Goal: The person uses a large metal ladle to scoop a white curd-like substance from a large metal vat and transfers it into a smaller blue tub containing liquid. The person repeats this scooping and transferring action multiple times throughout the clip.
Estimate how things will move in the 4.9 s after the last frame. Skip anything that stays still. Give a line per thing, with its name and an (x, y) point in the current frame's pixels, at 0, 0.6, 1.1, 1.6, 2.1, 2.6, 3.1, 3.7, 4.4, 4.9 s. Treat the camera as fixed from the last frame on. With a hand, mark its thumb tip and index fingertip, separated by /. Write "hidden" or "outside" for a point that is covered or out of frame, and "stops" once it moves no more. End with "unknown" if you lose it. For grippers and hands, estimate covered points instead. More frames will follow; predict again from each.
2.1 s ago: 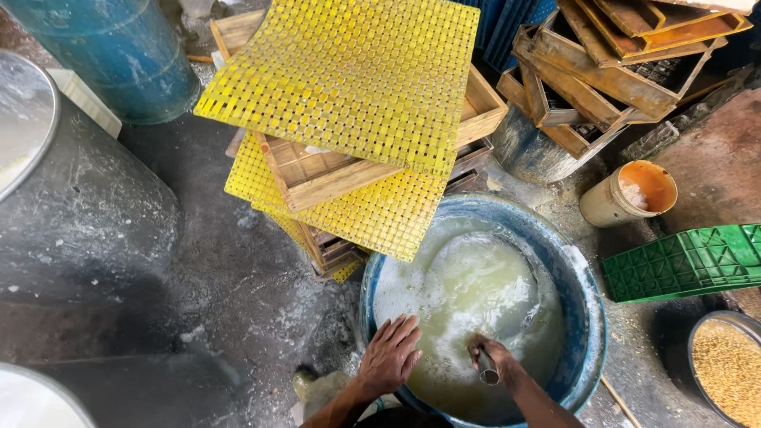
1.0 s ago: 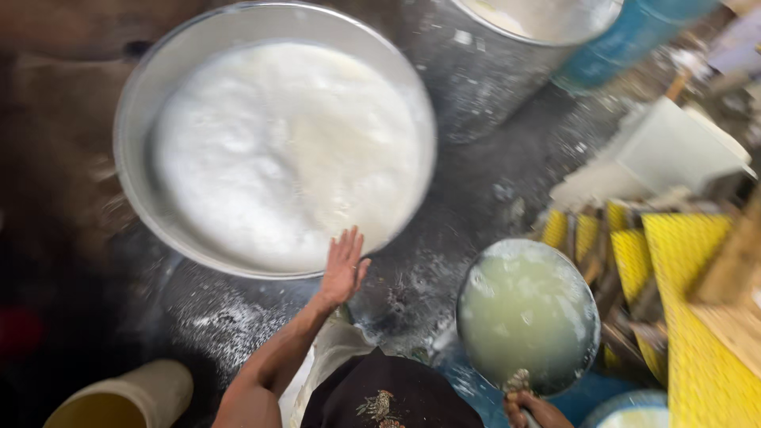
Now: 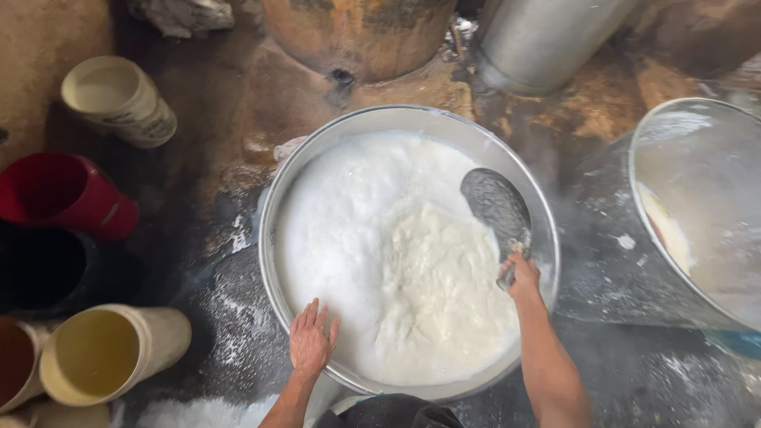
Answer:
large metal ladle: (497, 214) (373, 173) (371, 215) (473, 249) (477, 245) (386, 176) (350, 213) (463, 252) (447, 223) (361, 172)
right hand: (510, 253)/(516, 251) (390, 192)/(395, 186) (393, 239)/(402, 208) (495, 283)/(504, 264) (478, 288)/(479, 287) (407, 209)/(410, 208) (376, 238)/(383, 208) (485, 287)/(499, 263) (458, 265)/(459, 266) (383, 195)/(388, 186)

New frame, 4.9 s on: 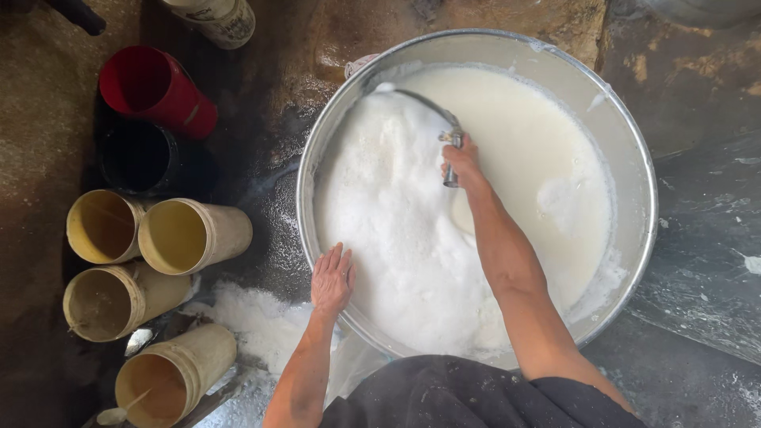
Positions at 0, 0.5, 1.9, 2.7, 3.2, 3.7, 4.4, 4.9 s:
large metal ladle: (426, 117) (450, 165) (457, 138) (454, 177) (551, 252) (505, 180) (403, 152) (464, 167)
left hand: (353, 266)/(348, 250) (353, 264)/(347, 248) (344, 262)/(340, 251) (348, 263)/(343, 254) (350, 262)/(345, 250) (351, 255)/(347, 244) (351, 256)/(345, 250) (389, 243)/(380, 234)
right hand: (444, 149)/(452, 140) (468, 194)/(489, 162) (470, 182)/(471, 180) (469, 210)/(489, 178) (549, 294)/(562, 285) (505, 225)/(506, 220) (428, 173)/(436, 153) (458, 186)/(472, 160)

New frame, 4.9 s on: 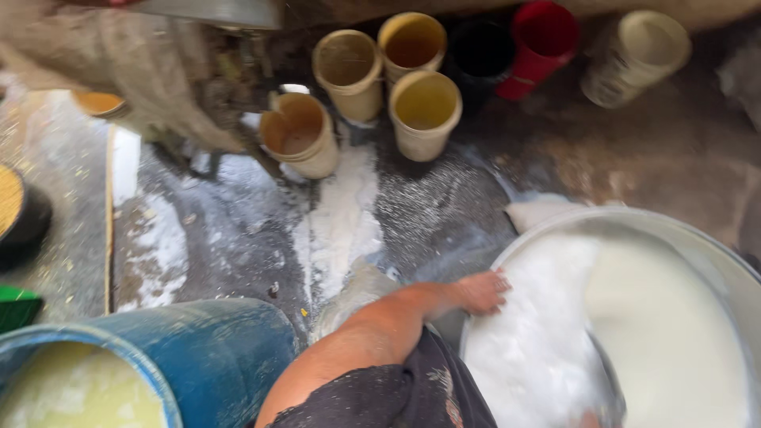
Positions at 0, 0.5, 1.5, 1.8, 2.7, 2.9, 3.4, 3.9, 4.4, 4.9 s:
large metal ladle: (604, 378) (620, 419) (593, 281) (586, 325) outside (606, 404) (623, 296) (586, 333) outside (605, 411)
left hand: (500, 314)/(501, 302) (498, 322)/(504, 319) (459, 290)/(462, 278) (466, 288)/(468, 277) (466, 288)/(472, 280) (466, 288)/(471, 281) (460, 291)/(467, 283) (461, 288)/(469, 280) (460, 292)/(468, 285) (459, 295)/(465, 288)
right hand: (581, 375)/(612, 385) (548, 378)/(552, 379) (579, 315)/(599, 318) (573, 364)/(610, 374) outside (553, 419)/(552, 421) (597, 328)/(615, 335) (569, 372)/(610, 379) outside (550, 427)/outside

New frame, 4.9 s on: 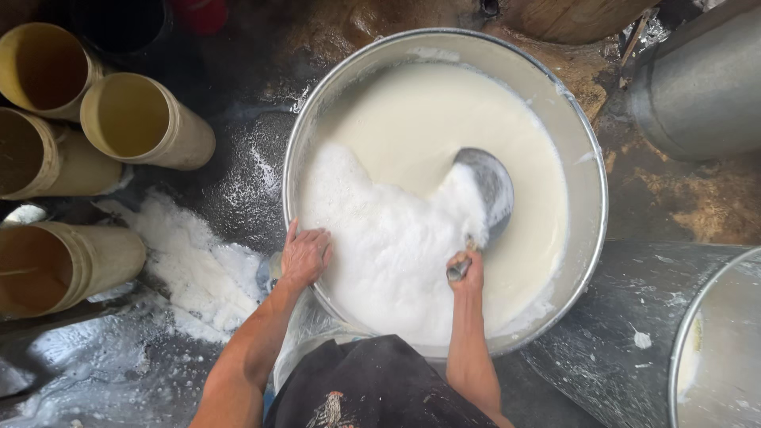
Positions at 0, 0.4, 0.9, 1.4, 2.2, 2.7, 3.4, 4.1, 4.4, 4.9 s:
large metal ladle: (482, 199) (425, 103) (417, 170) (472, 254) (480, 342) outside outside outside outside outside
left hand: (329, 247)/(328, 235) (326, 246)/(324, 234) (323, 246)/(324, 236) (340, 266)/(350, 247) (386, 312)/(402, 279) outside outside outside outside (399, 398)/(427, 386)
right hand: (468, 245)/(469, 245) (437, 161)/(444, 149) (435, 204)/(455, 180) (473, 281)/(506, 267) (452, 406)/(488, 391) outside outside outside outside outside

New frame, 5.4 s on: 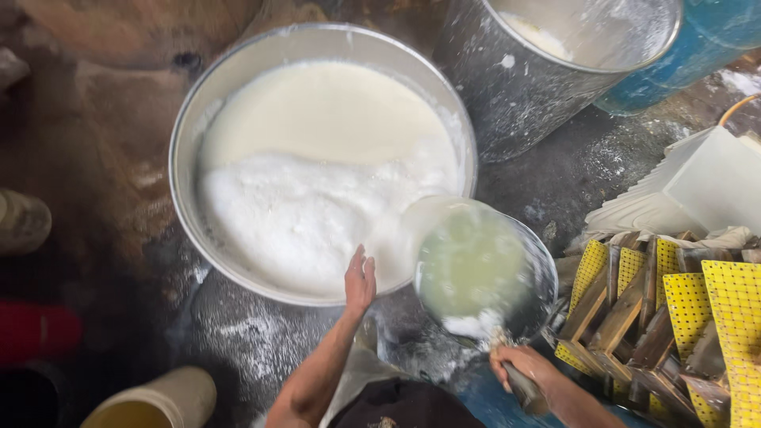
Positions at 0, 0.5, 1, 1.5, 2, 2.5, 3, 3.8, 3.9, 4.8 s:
large metal ladle: (485, 273) (492, 183) outside outside outside outside (512, 293) (587, 188) (661, 267) outside
left hand: (369, 262)/(359, 248) (376, 225)/(380, 222) (608, 312)/(616, 296) (667, 392)/(682, 383) (658, 383)/(677, 380) (558, 298)/(554, 276) (369, 218)/(365, 210) (384, 202)/(389, 199) (428, 205)/(428, 201) (657, 385)/(667, 371)
right hand: (496, 353)/(498, 367) (505, 252)/(509, 256) outside outside outside outside (510, 377)/(508, 386) (555, 244)/(553, 249) (600, 277)/(593, 278) outside

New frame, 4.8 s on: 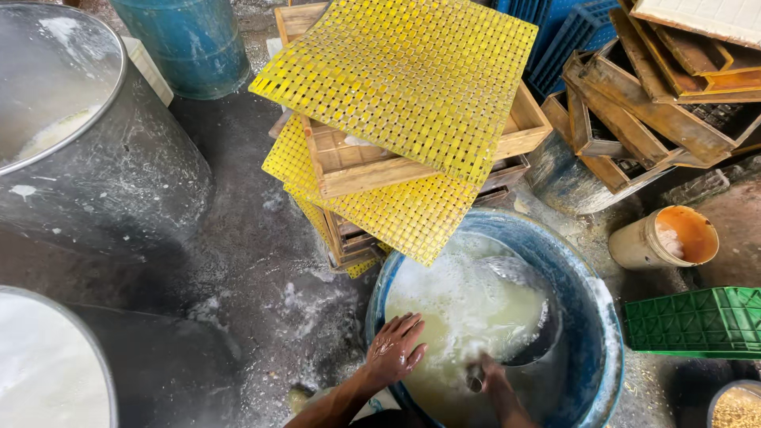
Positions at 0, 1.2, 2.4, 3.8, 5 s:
large metal ladle: (514, 311) (327, 391) outside outside outside
left hand: (424, 348)/(421, 324) outside outside outside outside
right hand: (479, 347)/(473, 355) outside outside outside outside

